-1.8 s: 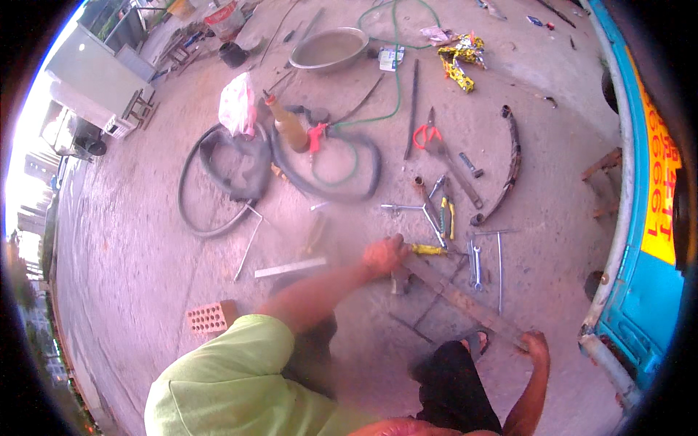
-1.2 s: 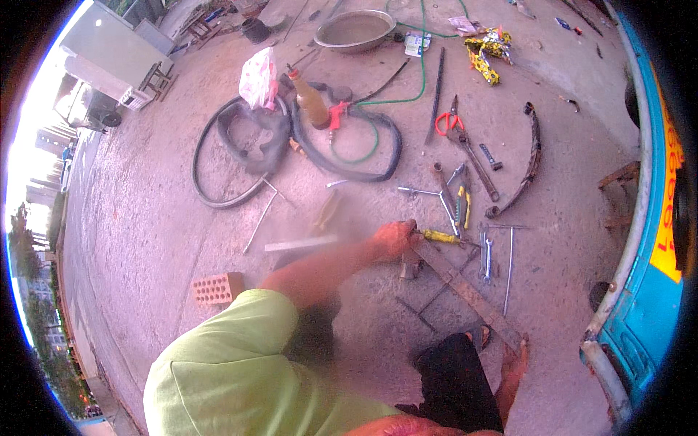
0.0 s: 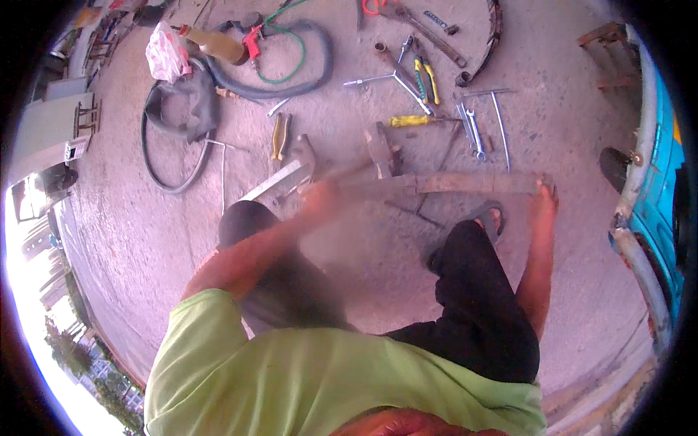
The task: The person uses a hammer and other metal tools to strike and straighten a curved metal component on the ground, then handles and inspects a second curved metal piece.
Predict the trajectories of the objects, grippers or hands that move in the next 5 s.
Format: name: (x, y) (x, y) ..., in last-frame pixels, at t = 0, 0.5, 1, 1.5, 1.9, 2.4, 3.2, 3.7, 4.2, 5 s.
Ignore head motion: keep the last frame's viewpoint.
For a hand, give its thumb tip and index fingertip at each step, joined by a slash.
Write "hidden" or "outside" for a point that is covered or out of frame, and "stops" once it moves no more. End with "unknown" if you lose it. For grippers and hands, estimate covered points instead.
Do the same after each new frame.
rusty curved leaf spring: (438, 183) (438, 170) (462, 141) (393, 93) (393, 93) (419, 141) (422, 135) (423, 134) (422, 157) (424, 158)
claw hammer with metal handle: (278, 178) (278, 178) (278, 178) (278, 178) (278, 178) (278, 178) (278, 178) (278, 178) (278, 178) (288, 166)
left hand: (354, 196)/(338, 193) (381, 206)/(371, 179) (447, 171)/(438, 134) (417, 104)/(404, 90) (382, 80)/(393, 78) (398, 129)/(409, 137) (366, 149)/(360, 131) (363, 149)/(358, 135) (361, 149)/(362, 138) (303, 144)/(290, 140)
right hand: (541, 183)/(542, 175) (500, 140)/(513, 123) (457, 149)/(485, 103) (411, 197)/(424, 157) (447, 165)/(454, 138) (477, 178)/(476, 154) (482, 172)/(478, 151) (487, 168)/(482, 148) (469, 203)/(473, 189) (505, 171)/(514, 164)

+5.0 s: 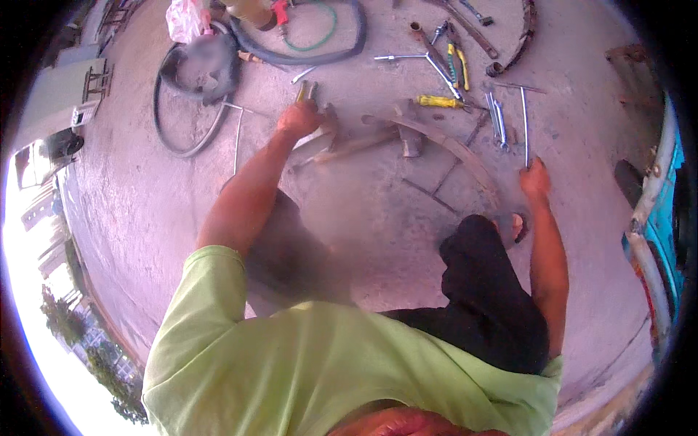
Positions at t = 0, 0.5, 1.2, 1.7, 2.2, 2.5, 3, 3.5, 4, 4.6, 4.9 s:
claw hammer with metal handle: (308, 136) (301, 141) (292, 71) (303, 72) (259, 98) (245, 119) (261, 133) (260, 130) (260, 131) (288, 100) (236, 77)
chrome T-handle socket wrench: (526, 125) (526, 119) (388, 139) (382, 135) (343, 132) (373, 148) (349, 139) (323, 127) (323, 131) (370, 156) (392, 135)
left hand: (327, 114)/(313, 109) (318, 140)/(314, 132) (304, 76)/(302, 69) (303, 87)/(301, 81) (289, 124)/(287, 110) (300, 122)/(287, 113) (263, 144)/(262, 139) (264, 139)/(257, 138) (262, 141)/(257, 138) (274, 121)/(267, 100) (255, 97)/(240, 95)
right hand: (524, 167)/(533, 162) (528, 134)/(521, 138) (443, 162)/(445, 161) (437, 162)/(441, 161) (422, 151)/(426, 150) (438, 153)/(444, 149) (448, 171)/(454, 171) (435, 174)/(443, 175) (434, 172)/(441, 167) (426, 175)/(434, 174) (433, 169)/(441, 172)

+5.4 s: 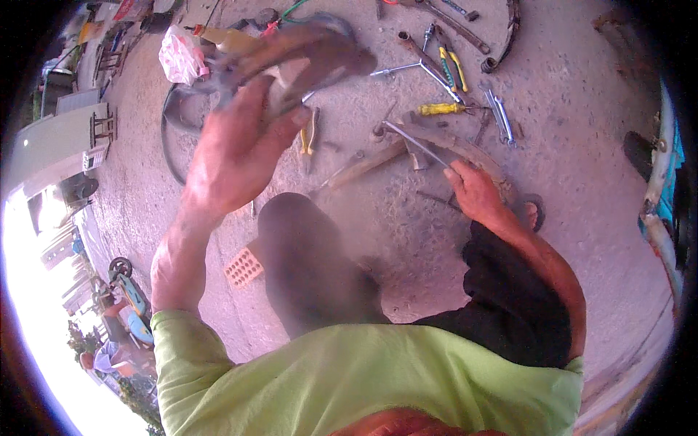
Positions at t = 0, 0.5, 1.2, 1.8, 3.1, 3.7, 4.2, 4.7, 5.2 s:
claw hammer with metal handle: (278, 93) (300, 93) (300, 76) (271, 89) (304, 80) (337, 108) (317, 119) (309, 132) (309, 132)
chrome T-handle socket wrench: (419, 145) (413, 152) (422, 142) (422, 154) (422, 154) (412, 156) (468, 120) (484, 128) (507, 126)
left hand: (300, 115)/(277, 101) (325, 111)/(304, 106) (329, 99)/(310, 85) (304, 124)/(294, 108) (337, 110)/(316, 96) (349, 129)/(329, 127) (322, 127)/(316, 115) (400, 151)/(396, 141) (395, 146)/(386, 136)
right hand: (449, 173)/(454, 173) (443, 178)/(448, 177) (459, 169)/(466, 169) (454, 183)/(461, 183) (450, 186)/(456, 187) (442, 187)/(445, 185) (480, 166)/(482, 166) (492, 170)/(494, 174) (503, 170)/(501, 175)

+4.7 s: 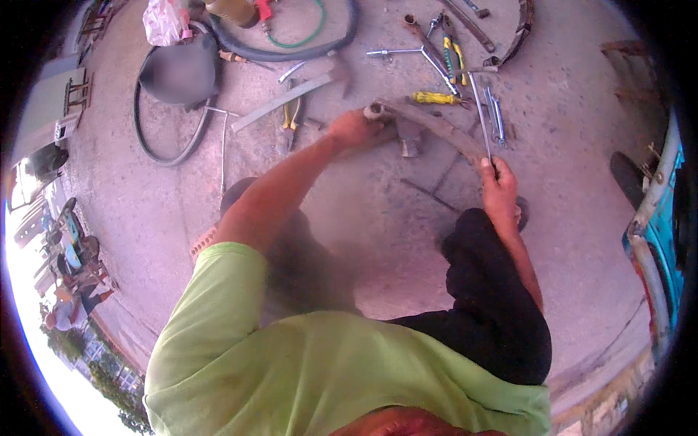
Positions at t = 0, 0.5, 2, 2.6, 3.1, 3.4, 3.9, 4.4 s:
chrome T-handle socket wrench: (481, 118) (504, 120) (467, 116) (451, 93) (433, 105) stops
small open-end spanner: (498, 120) (498, 120) (498, 120) (498, 120) (498, 120) (498, 120) (498, 120) (498, 105)
left hand: (390, 128)/(386, 118) (384, 123)/(374, 111) (350, 109)/(344, 104) (332, 98)/(322, 69) (333, 103)/(326, 71) (332, 102)/(325, 72) (320, 108)/(315, 76) (317, 112)/(310, 81)
right hand: (486, 161)/(486, 165) (496, 162)/(492, 167) (470, 159)/(472, 161) (450, 131)/(451, 129) (463, 192)/(473, 182) (466, 186)/(470, 181) (501, 133)/(506, 123) (494, 119)/(501, 101)

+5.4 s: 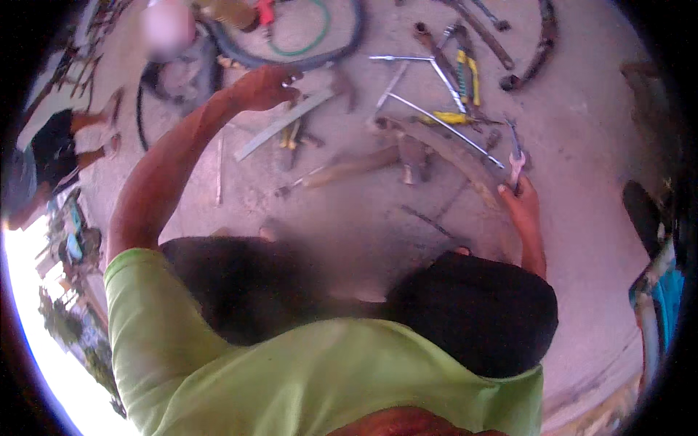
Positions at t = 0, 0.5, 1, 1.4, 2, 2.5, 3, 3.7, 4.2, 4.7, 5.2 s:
rusty curved leaf spring: (469, 166) (469, 166) (469, 166) (469, 166) (458, 158) (458, 158) (459, 156) (474, 169) (476, 170) (408, 178) (372, 159)
thin T-handle socket wrench: (220, 163) (220, 163) (220, 163) (246, 144) (246, 115) (249, 106) stops
small open-end spanner: (516, 174) (511, 168) (510, 179) (515, 181) (502, 178) (498, 179) (496, 178) (509, 212) (514, 241) (513, 230) (516, 177)
left hand: (295, 92)/(297, 76) (257, 131)/(256, 117) (212, 110)/(210, 102) (243, 176)/(239, 170) (235, 145)/(229, 144) (232, 135)/(232, 129) (302, 108)/(307, 90) (398, 136)/(398, 119) (396, 132)/(398, 114) (305, 120)/(297, 117) (272, 133)/(269, 137)
right hand: (503, 187)/(510, 177) (505, 174)/(511, 175) (507, 181)/(515, 174) (506, 183)/(517, 174) (490, 194)/(512, 180) (483, 192)/(506, 181) (481, 191)/(503, 180) (496, 220)/(515, 209) (504, 248)/(516, 248) (506, 238)/(506, 239) (503, 182)/(503, 177)

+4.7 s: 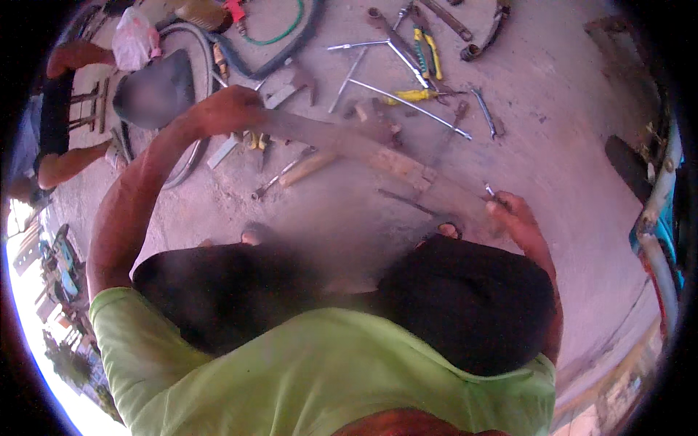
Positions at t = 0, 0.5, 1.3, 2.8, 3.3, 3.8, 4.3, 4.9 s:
rusty curved leaf spring: (371, 153) (341, 141) (349, 141) (362, 144) (341, 168) (306, 186) (274, 161) (240, 156)
small open-end spanner: (494, 195) (490, 140) (495, 138) (485, 145) (472, 159) (487, 141) (474, 121) (481, 172)
left hand: (264, 116)/(257, 116) (235, 137)/(233, 141) (312, 154)/(315, 125) (346, 159)/(347, 133) (318, 184)/(328, 156) (288, 212)/(289, 187) (265, 188)/(264, 169) (230, 187)/(224, 173)
right hand: (489, 206)/(489, 207) (475, 148)/(475, 144) (479, 149)/(478, 147) (472, 150)/(472, 144) (457, 162)/(458, 160) (472, 138)/(473, 144) (462, 124)/(469, 130) (476, 184)/(482, 190)

